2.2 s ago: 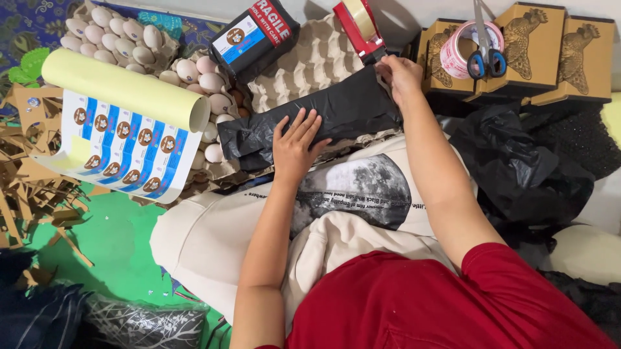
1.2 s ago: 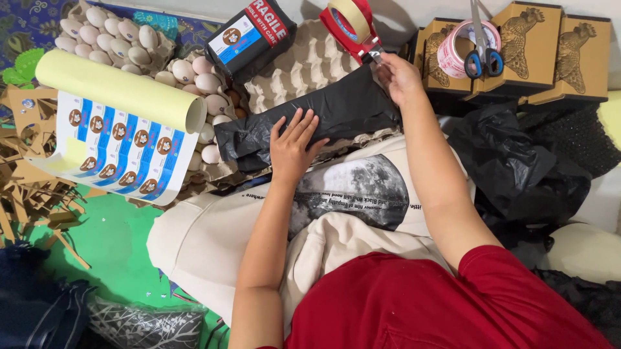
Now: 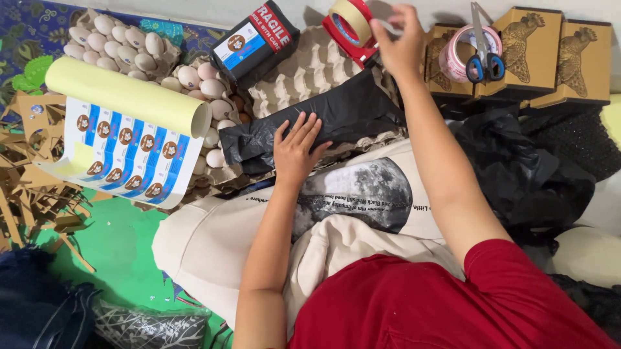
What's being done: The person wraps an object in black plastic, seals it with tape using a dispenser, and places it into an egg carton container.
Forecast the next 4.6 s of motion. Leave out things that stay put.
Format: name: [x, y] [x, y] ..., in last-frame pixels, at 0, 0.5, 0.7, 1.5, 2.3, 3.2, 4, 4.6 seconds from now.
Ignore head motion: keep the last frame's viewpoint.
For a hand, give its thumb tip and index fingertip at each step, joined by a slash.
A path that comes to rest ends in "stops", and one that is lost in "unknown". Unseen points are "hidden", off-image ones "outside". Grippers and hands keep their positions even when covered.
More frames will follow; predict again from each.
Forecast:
red tape dispenser: [351, 31] [351, 28] [350, 27] [351, 31] [355, 31] [364, 29] [348, 35] [331, 60]
right hand: [375, 22]/[391, 8] [348, 9]/[360, 9] [350, 8]/outside [374, 41]/[382, 53] [378, 54]/[382, 53] [377, 62]/[378, 58] [375, 72]/[376, 53] [376, 63]/[373, 54]

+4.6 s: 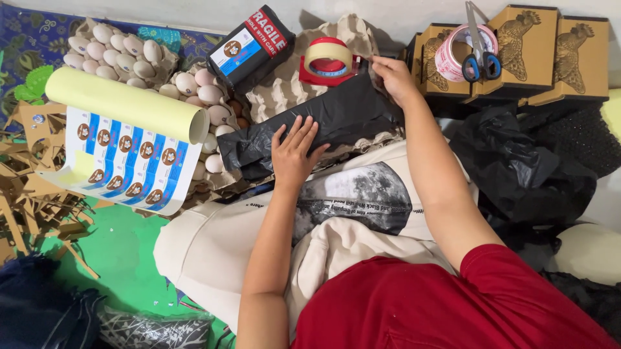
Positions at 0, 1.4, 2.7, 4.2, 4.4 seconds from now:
red tape dispenser: [329, 62] [341, 61] [345, 40] [332, 27] [328, 28]
right hand: [373, 64]/[370, 55] [382, 62]/[381, 62] [383, 51]/[385, 48] [349, 27]/[349, 33] [343, 30]/[343, 34]

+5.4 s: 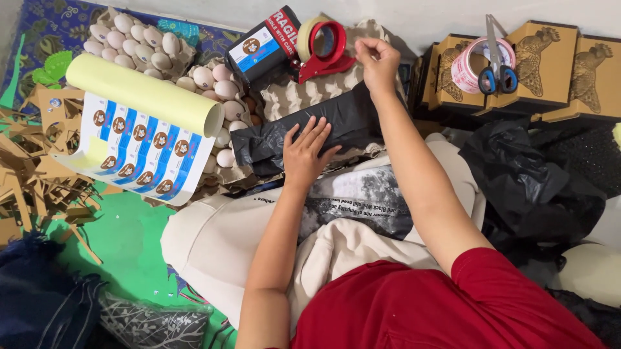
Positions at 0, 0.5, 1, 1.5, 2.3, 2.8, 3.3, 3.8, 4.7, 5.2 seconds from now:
blue-handled scissors: [497, 63] [497, 63] [497, 63] [497, 63] [497, 63] [496, 59] [408, 105] [350, 146] [339, 146] [339, 145]
small piece of clear tape: [360, 45] [372, 78] [354, 103] [316, 127] hidden hidden hidden [312, 124] stops
left hand: [339, 143]/[330, 127] [339, 144]/[330, 126] [342, 146]/[329, 125] [321, 131]/[322, 131] [312, 129]/[322, 134] [307, 127]/[321, 132] [310, 126]/[320, 131] [305, 127]/[318, 133] stops
right hand: [356, 42]/[356, 41] [375, 81]/[375, 72] [361, 104]/[361, 102] [321, 125]/[323, 134] [461, 53]/[468, 50] [483, 77]/[503, 76] [408, 115]/[404, 99] [358, 172]/[362, 153] [347, 166]/[351, 157] [347, 164]/[352, 157]

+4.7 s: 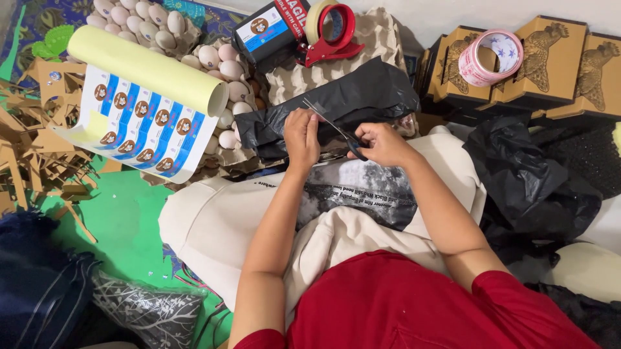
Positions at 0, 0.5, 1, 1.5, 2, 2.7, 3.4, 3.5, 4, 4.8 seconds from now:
blue-handled scissors: [343, 134] [344, 133] [350, 121] [344, 101] [404, 34] [383, 47] [395, 54] stops
small piece of clear tape: [317, 111] [318, 110] hidden hidden hidden hidden [317, 109] [319, 109] [369, 84] [359, 113]
left hand: [313, 113]/[322, 123] [312, 113]/[323, 124] [316, 114]/[324, 119] [331, 118]/[323, 115] [327, 115]/[325, 120] [328, 120]/[323, 118] [328, 123]/[323, 119] [331, 124]/[325, 116] [344, 128]/[336, 111] [351, 120]/[342, 107]
right hand: [350, 154]/[355, 146] [351, 153]/[355, 146] [360, 142]/[368, 126] [354, 123]/[364, 108] [403, 46]/[417, 57] [389, 55]/[401, 59] [320, 109]/[319, 106] [320, 109]/[323, 110] [385, 78]/[382, 83] [360, 127]/[366, 130]

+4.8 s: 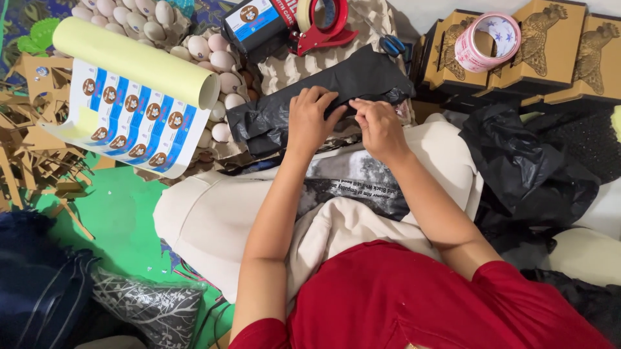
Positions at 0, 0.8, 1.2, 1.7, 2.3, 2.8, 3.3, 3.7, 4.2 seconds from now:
left hand: [345, 109]/[335, 96] [340, 107]/[341, 103] [346, 111]/[342, 105] [348, 110]/[342, 105] [347, 111]/[345, 101] [346, 110]/[343, 104] [347, 109]/[344, 106] [353, 108]/[342, 98] [344, 102]/[339, 93]
right hand: [354, 116]/[360, 119] [354, 116]/[360, 121] [376, 99]/[371, 105] [352, 102]/[357, 106] [352, 103]/[358, 106] [343, 100]/[362, 87] [353, 93]/[357, 87] outside [357, 7]/[373, 15]

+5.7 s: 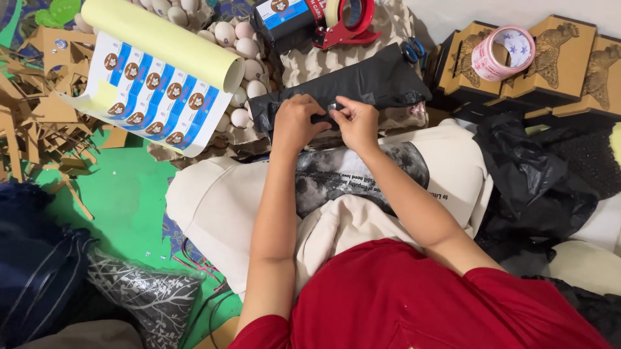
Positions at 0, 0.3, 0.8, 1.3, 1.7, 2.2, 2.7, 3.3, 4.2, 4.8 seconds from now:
black plastic-wrapped package: [339, 93] [338, 93] [337, 92] [338, 92] [339, 92] [342, 91] [338, 93] [374, 53] [342, 62] [346, 63]
left hand: [327, 123]/[323, 114] [329, 123]/[322, 114] [329, 109]/[317, 107] [327, 107]/[317, 107] [326, 105]/[316, 105] [348, 110]/[321, 78] [338, 124]/[334, 63] [352, 95]/[316, 81] [341, 89]/[312, 55] [333, 70]/[310, 48]
right hand: [333, 112]/[336, 99] [334, 113]/[348, 104] [333, 115]/[345, 106] [332, 117]/[338, 112] [332, 118]/[331, 115] [391, 94]/[388, 81] [436, 93]/[436, 90] [345, 101]/[355, 86] [349, 110]/[351, 64] [358, 57]/[366, 31]

